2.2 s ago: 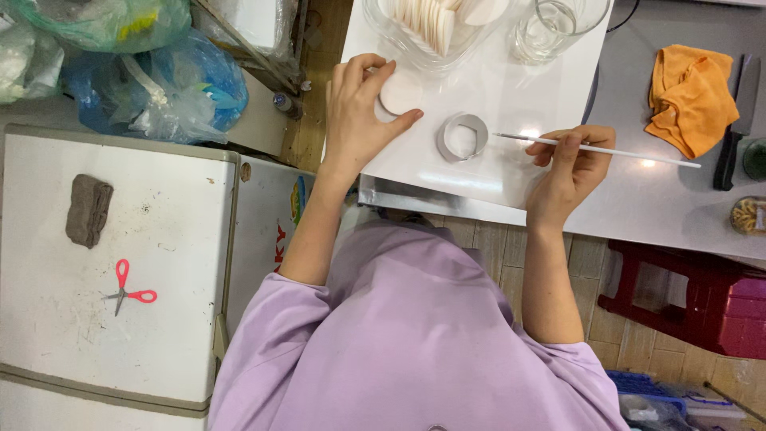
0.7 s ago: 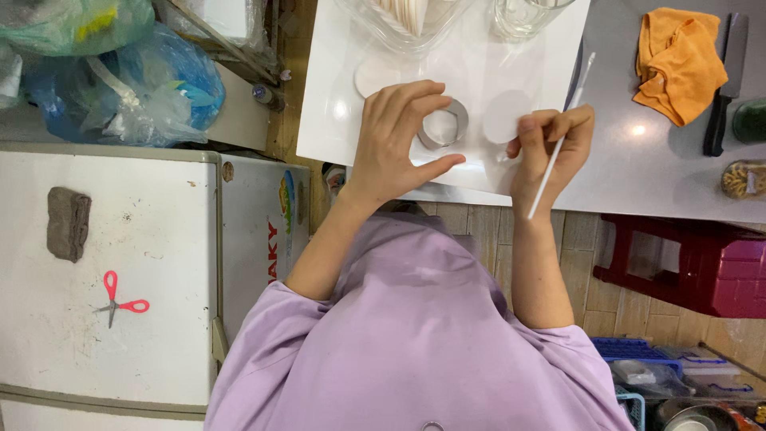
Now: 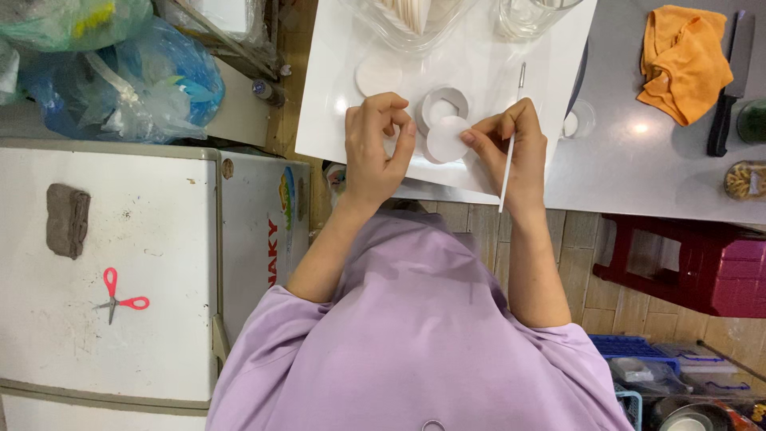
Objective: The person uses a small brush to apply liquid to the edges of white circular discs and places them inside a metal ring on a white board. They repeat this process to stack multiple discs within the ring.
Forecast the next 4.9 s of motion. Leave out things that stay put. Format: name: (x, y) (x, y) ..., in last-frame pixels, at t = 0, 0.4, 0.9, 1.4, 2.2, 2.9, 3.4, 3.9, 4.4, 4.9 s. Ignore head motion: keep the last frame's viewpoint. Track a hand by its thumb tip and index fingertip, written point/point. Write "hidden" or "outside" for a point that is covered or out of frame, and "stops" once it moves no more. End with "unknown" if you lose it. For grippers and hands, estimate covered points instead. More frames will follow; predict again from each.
thin white-handled brush: (511, 138) (507, 133) (507, 130) (523, 117) (502, 120) outside (710, 46) (549, 183) (541, 183) (527, 162)
left hand: (419, 125)/(409, 103) (426, 126)/(410, 103) (426, 126)/(411, 106) (447, 132)/(439, 130) (455, 146)/(445, 133) (452, 147)/(437, 138) stops
right hand: (467, 126)/(506, 133) (461, 120)/(501, 127) (459, 118)/(500, 126) (460, 129)/(489, 125) (466, 135)/(493, 130) outside (601, 29)/(615, 34) (505, 151)/(519, 155) (499, 146)/(512, 151) (471, 146)/(482, 145)

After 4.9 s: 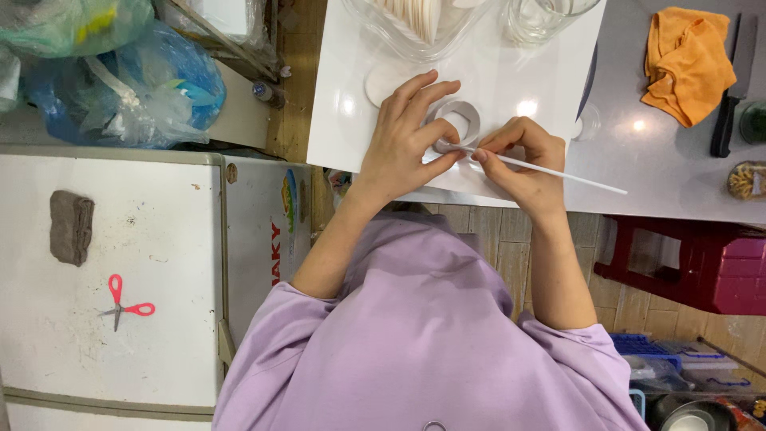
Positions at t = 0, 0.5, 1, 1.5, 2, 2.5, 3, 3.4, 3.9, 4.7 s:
thin white-handled brush: (536, 168) (537, 167) (535, 166) (583, 168) (519, 190) (537, 176) (539, 175) (536, 176) (543, 172) (527, 188)
left hand: (459, 155)/(445, 143) (458, 155)/(444, 144) (458, 156)/(444, 145) (461, 157)/(446, 146) (453, 139)/(447, 118) (467, 142)/(457, 138) (417, 130)/(404, 87) (401, 107)/(372, 55) (392, 107)/(361, 60) (469, 159)/(465, 128)
right hand: (479, 152)/(490, 151) (478, 151)/(490, 149) (472, 156)/(486, 154) (509, 147)/(523, 140) (491, 160)/(487, 157) (510, 141)/(504, 134) (508, 142)/(507, 132) (502, 144)/(504, 131) (507, 142)/(513, 135) (483, 157)/(488, 152)

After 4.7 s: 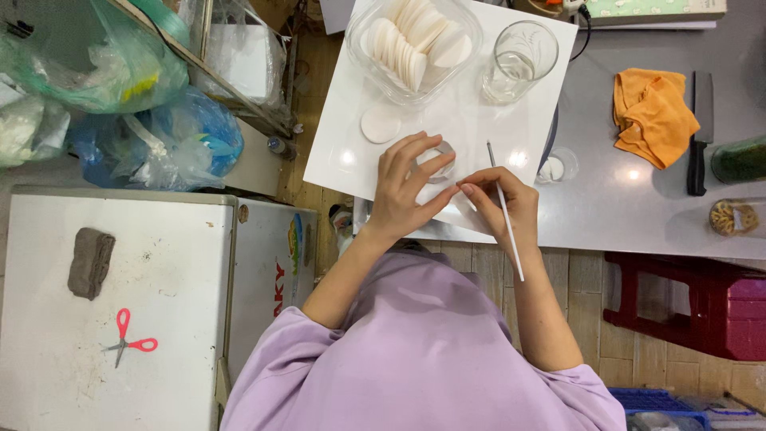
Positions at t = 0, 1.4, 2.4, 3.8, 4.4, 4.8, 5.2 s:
thin white-handled brush: (505, 211) (618, 271) (540, 207) (524, 201) (502, 195) (508, 191) (498, 191)
thin white disc: hidden (412, 190) (493, 175) (461, 175) (443, 177) (451, 179) (440, 177)
left hand: (451, 186)/(445, 158) (423, 207)/(405, 177) (439, 180)/(429, 166) (423, 175)/(415, 173) (428, 174)/(418, 180) (434, 177)/(421, 186) (426, 169)/(414, 179)
right hand: (465, 184)/(469, 180) (557, 188)/(563, 167) (509, 171)/(514, 166) (477, 173)/(503, 175) (463, 168)/(494, 175) (469, 164)/(501, 172) (461, 164)/(492, 173)

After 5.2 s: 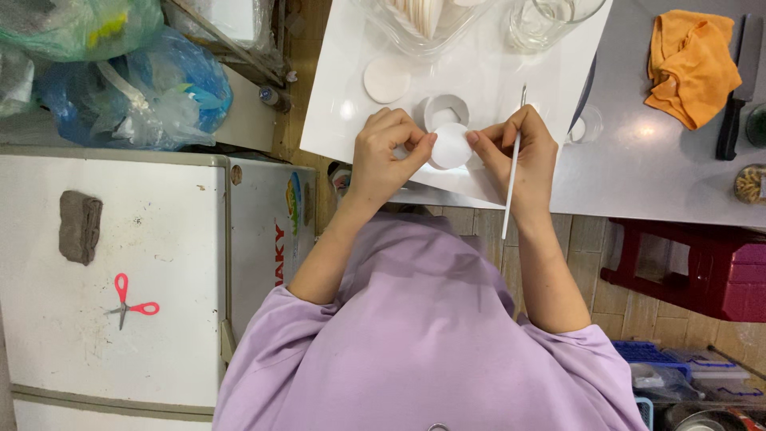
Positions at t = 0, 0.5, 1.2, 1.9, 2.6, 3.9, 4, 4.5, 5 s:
thin white-handled brush: (513, 162) (546, 158) (509, 163) (507, 163) (507, 163) (506, 162) (504, 162) (507, 165) (496, 161)
thin white disc: (450, 146) (483, 127) (446, 144) (446, 145) (448, 148) (448, 147) (447, 147) (450, 146) (452, 143)
left hand: (434, 137)/(421, 148) (420, 116)/(418, 133) (432, 130)/(418, 143) (431, 131)/(417, 144) (432, 135)/(418, 145) (433, 133)/(422, 140) (432, 133)/(422, 141) (445, 141)/(435, 134) (457, 142)/(451, 131)
right hand: (472, 131)/(508, 141) (499, 120)/(532, 135) (468, 130)/(502, 145) (466, 131)/(501, 146) (466, 132)/(500, 146) (464, 136)/(495, 141) (463, 135)/(493, 143) (469, 132)/(495, 143) (467, 138)/(485, 142)

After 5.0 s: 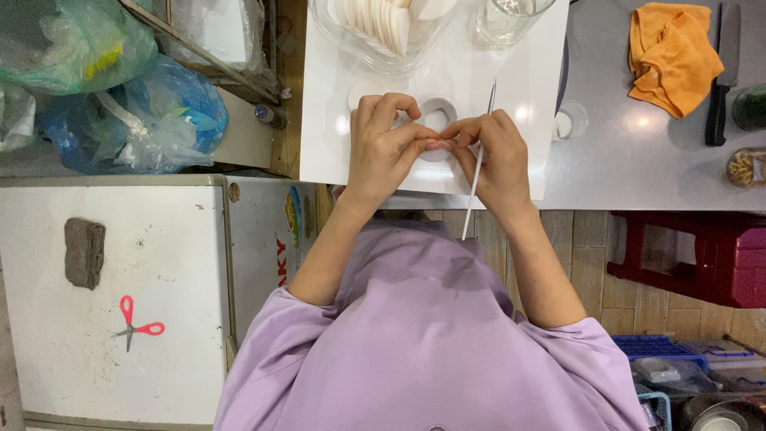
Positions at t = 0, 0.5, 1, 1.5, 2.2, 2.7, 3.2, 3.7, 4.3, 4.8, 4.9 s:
thin white-handled brush: (479, 162) (472, 152) (480, 165) (494, 171) (520, 153) (550, 149) (574, 134) (558, 138) (539, 143) stops
thin white disc: (434, 147) (435, 148) (437, 159) (446, 166) hidden hidden hidden hidden hidden hidden hidden
thin white disc: (370, 95) (370, 95) (370, 95) (370, 95) (370, 95) (370, 95) (361, 102) (353, 100) (345, 93) stops
metal ring mould: (436, 121) (437, 123) (442, 135) (445, 145) (439, 141) (431, 133) stops
left hand: (439, 146)/(433, 136) (437, 144)/(427, 140) (432, 154)/(426, 148) (441, 171)/(442, 151) (461, 161)/(466, 119) (381, 110)/(348, 71) (379, 109)/(354, 82) (367, 98)/(342, 67) (351, 89)/(334, 71) stops
right hand: (449, 141)/(465, 144) (454, 146)/(468, 151) (458, 157)/(472, 163) (461, 162)/(479, 158) (497, 118)/(504, 113) (532, 106)/(532, 100) (537, 93)/(519, 84) outside (501, 140)/(490, 140) stops

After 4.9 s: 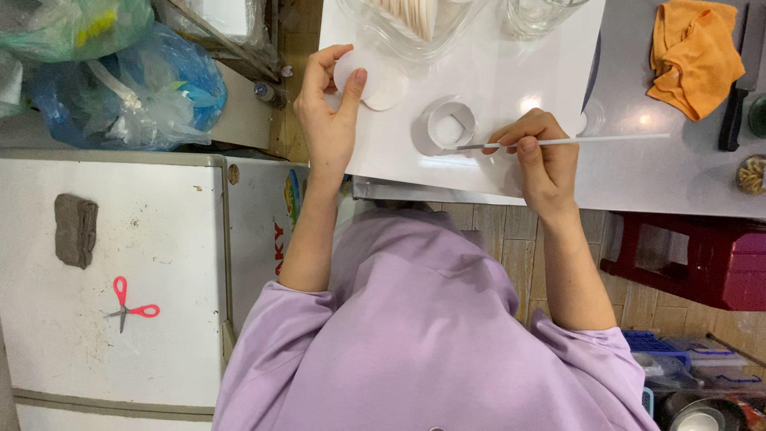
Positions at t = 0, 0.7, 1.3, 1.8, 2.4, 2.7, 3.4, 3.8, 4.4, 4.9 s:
thin white-handled brush: (560, 141) (521, 164) (511, 152) (510, 150) (514, 147) (495, 149) (500, 151) (482, 152) (670, 109) outside
thin white disc: (357, 73) (455, 159) (449, 150) (450, 149) (456, 149) (453, 148) (447, 153) hidden hidden hidden
left hand: (366, 70)/(348, 51) (443, 151)/(439, 135) (432, 140)/(422, 138) (433, 139)/(423, 139) (451, 148)/(444, 144) (449, 143)/(445, 139) (438, 146)/(427, 137) (401, 109)/(361, 59) (384, 78)/(360, 66) (379, 85)/(367, 62)
right hand: (524, 137)/(508, 140) (476, 148)/(510, 153) (470, 132)/(502, 140) (467, 131)/(501, 139) (464, 140)/(497, 145) (468, 148)/(488, 155) (473, 150)/(486, 156) (450, 156)/(456, 137) (626, 71)/(627, 57) outside

